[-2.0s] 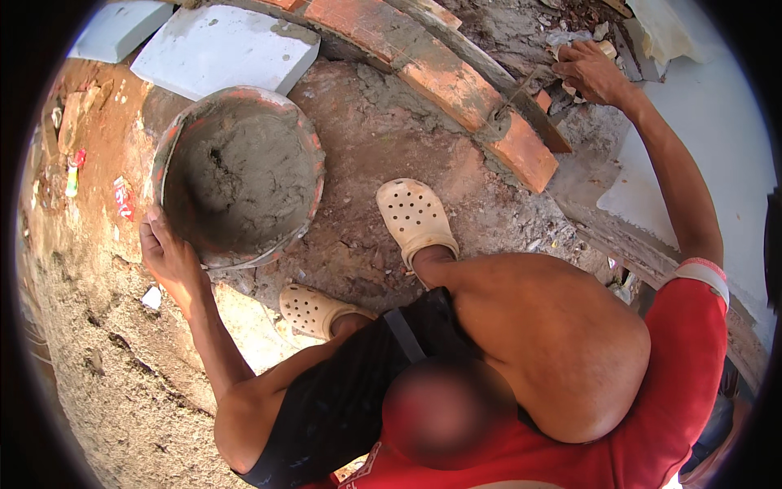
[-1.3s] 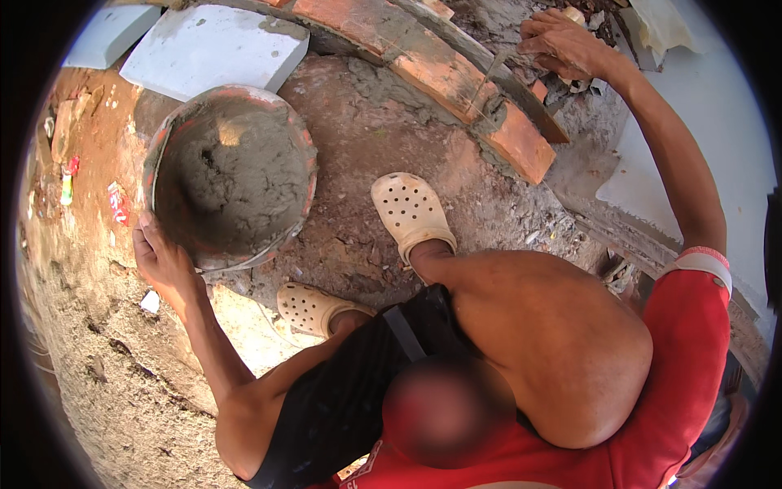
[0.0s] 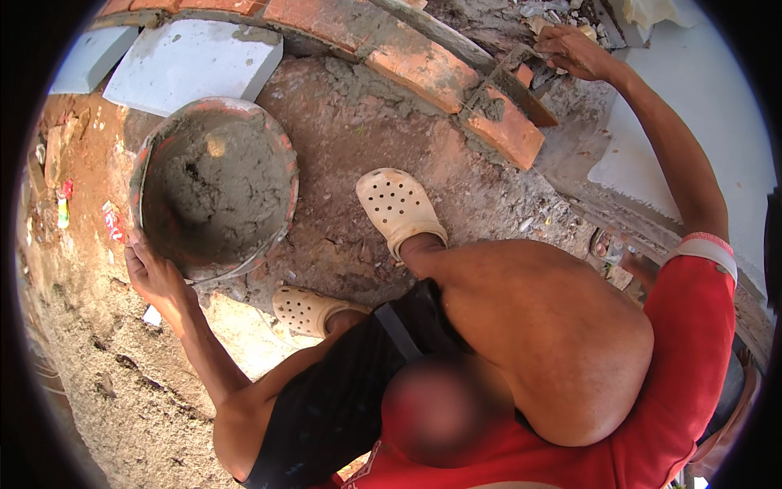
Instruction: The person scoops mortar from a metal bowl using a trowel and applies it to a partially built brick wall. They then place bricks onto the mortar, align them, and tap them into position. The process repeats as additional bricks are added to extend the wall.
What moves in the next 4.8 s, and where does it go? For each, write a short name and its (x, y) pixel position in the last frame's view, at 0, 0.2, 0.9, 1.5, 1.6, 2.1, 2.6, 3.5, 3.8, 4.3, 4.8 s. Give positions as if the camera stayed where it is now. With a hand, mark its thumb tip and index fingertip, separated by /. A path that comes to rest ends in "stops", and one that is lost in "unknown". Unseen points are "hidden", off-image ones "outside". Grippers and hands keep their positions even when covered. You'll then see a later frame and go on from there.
round mortar bucket with wire handle: (214, 189) (213, 189) (214, 189) (215, 188) (213, 188) (214, 189) (216, 190) (203, 216) (200, 212) (199, 198) (202, 211)
metal trowel with wooden handle: (503, 64) (506, 51) (514, 68) (553, 115) (554, 121) (558, 113) (565, 84) (266, 212) (257, 186) outside outside
left hand: (131, 234)/(148, 228) (134, 235)/(150, 229) (133, 232)/(149, 228) (132, 233)/(145, 228) (130, 234)/(143, 229) (132, 236)/(146, 229) (133, 233)/(149, 225) (164, 232)/(175, 227) (148, 238)/(164, 234) (143, 244)/(162, 246) (143, 258)/(162, 258)
right hand: (560, 60)/(541, 45) (548, 48)/(533, 36) (561, 71)/(548, 58) (593, 105)/(580, 97) (596, 106)/(584, 100) (594, 101)/(585, 97) (608, 67)/(602, 62) (306, 204)/(327, 198) (314, 177)/(326, 184) outside outside

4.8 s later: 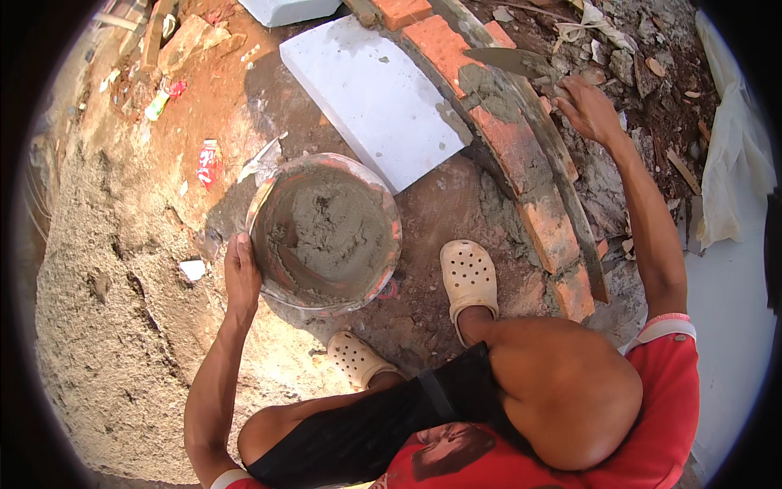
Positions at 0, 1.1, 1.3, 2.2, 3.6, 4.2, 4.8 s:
round mortar bucket with wire handle: (324, 233) (315, 235) (315, 235) (316, 233) (325, 236) (337, 230) (322, 214)
metal trowel with wooden handle: (516, 61) (506, 85) (547, 89) (492, 94) outside (456, 24) (359, 175)
left hand: (243, 234)/(257, 244) (238, 236)/(249, 241) (238, 240)/(249, 244) (237, 235)/(248, 250) (243, 240)/(255, 255) (258, 230)/(262, 231) (259, 202)/(261, 220)
right hand: (557, 98)/(561, 82) (571, 105)/(566, 86) (578, 137)/(580, 134) (508, 127)/(509, 140) (491, 19)/(482, 3) (495, 59)/(502, 53) (405, 203)/(413, 193)

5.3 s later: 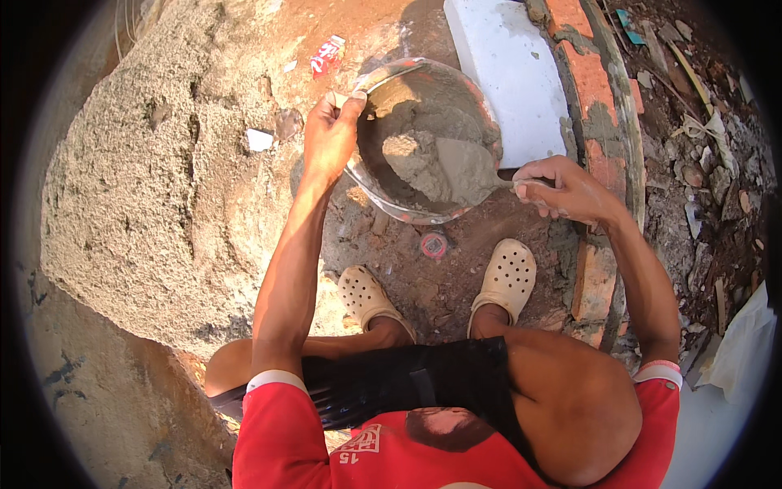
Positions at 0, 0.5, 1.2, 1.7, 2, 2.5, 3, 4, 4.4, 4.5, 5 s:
metal trowel with wooden handle: (464, 169) (637, 49) (605, 40) (604, 28) (604, 47) (598, 51) (621, 88) (591, 62) (600, 69) (605, 83) (576, 33)
right hand: (523, 192)/(528, 200) (660, 98)/(660, 89) (650, 82)/(644, 65) (639, 74)/(641, 62) (642, 92)/(645, 78) (623, 74)/(631, 92) (647, 126)/(646, 134) (613, 90)/(607, 104) (623, 96)/(623, 115) (627, 109)/(628, 128) (618, 39)/(621, 38)

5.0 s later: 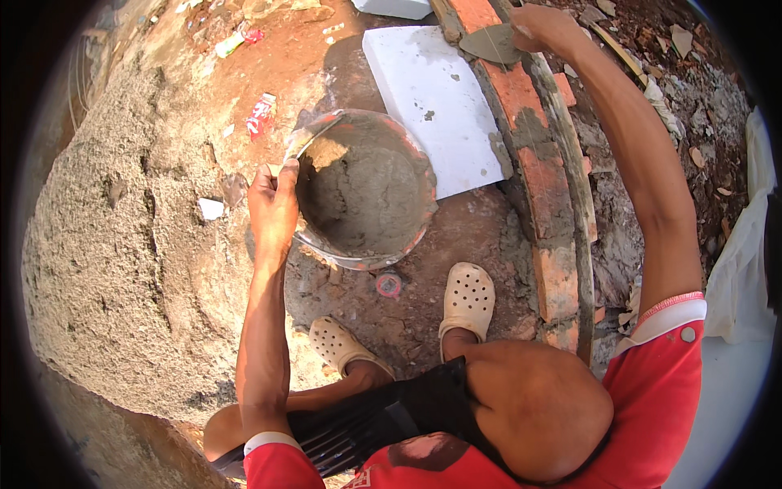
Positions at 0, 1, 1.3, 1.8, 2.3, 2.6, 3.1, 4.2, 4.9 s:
round mortar bucket with wire handle: (360, 188) (304, 122) (318, 87) (278, 51) (291, 46) (285, 43) (286, 47) (289, 51) (289, 55)
metal trowel with wooden handle: (492, 44) (379, 74) (370, 67) (288, 80) outside outside outside outside (506, 8)
left hand: (290, 164)/(291, 172) (230, 76)/(221, 97) (269, 47)/(255, 71) (262, 22)/(245, 46) (268, 21)/(259, 35) (263, 19)/(249, 37) (251, 28)/(237, 46) (251, 31)/(240, 43) (251, 31)/(256, 32)
right hand: (535, 39)/(538, 37) (441, 109)/(451, 96) (410, 92)/(418, 91) (310, 92)/(326, 107) outside/(486, 11) outside/(523, 8) (525, 3)/outside (548, 1)/outside (564, 26)/(562, 14)

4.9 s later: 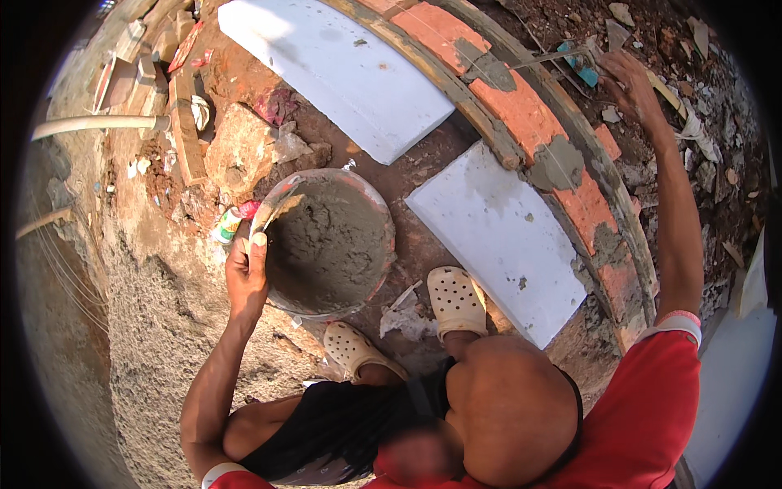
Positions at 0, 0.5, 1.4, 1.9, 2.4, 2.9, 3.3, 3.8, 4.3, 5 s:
metal trowel with wooden handle: (528, 62) (519, 56) (525, 27) (515, 47) (540, 87) (519, 89) (560, 116) (347, 189) (352, 261) outside
left hand: (259, 241)/(258, 226) (259, 240)/(257, 224) (258, 239)/(262, 233) (258, 239)/(261, 255) (258, 238)/(262, 249) (259, 235)/(255, 259) (258, 234)/(256, 259) (272, 222)/(275, 247) (272, 223)/(276, 246) (268, 230)/(268, 258)
right hand: (604, 77)/(597, 58) (582, 51)/(572, 36) (582, 39)/(572, 21) (584, 46)/(574, 30) (574, 121)/(585, 126) (570, 110)/(583, 127) (605, 135)/(614, 150) (409, 214)/(404, 201) (394, 265)/(407, 260) (494, 20)/(508, 20)

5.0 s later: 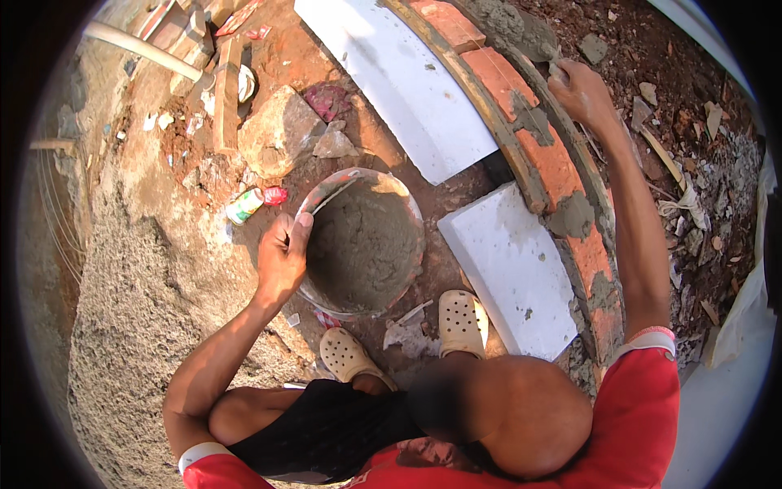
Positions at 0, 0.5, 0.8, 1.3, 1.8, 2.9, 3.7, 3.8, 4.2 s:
metal trowel with wooden handle: (530, 35) (494, 26) (488, 34) (499, 38) (510, 37) (475, 43) outside (466, 5) outside
left hand: (305, 217)/(295, 246) (305, 220)/(294, 247) (302, 224)/(293, 248) (302, 225)/(293, 249) (302, 224)/(293, 248) (304, 227)/(294, 252) (307, 232)/(293, 257) stops
right hand: (554, 83)/(562, 85) (527, 53)/(536, 49) (533, 60)/(530, 47) (550, 51)/(545, 35) (558, 53)/(555, 41) (487, 53)/(494, 70) (503, 20)/(508, 16) (507, 23)/(509, 17) (485, 4)/outside

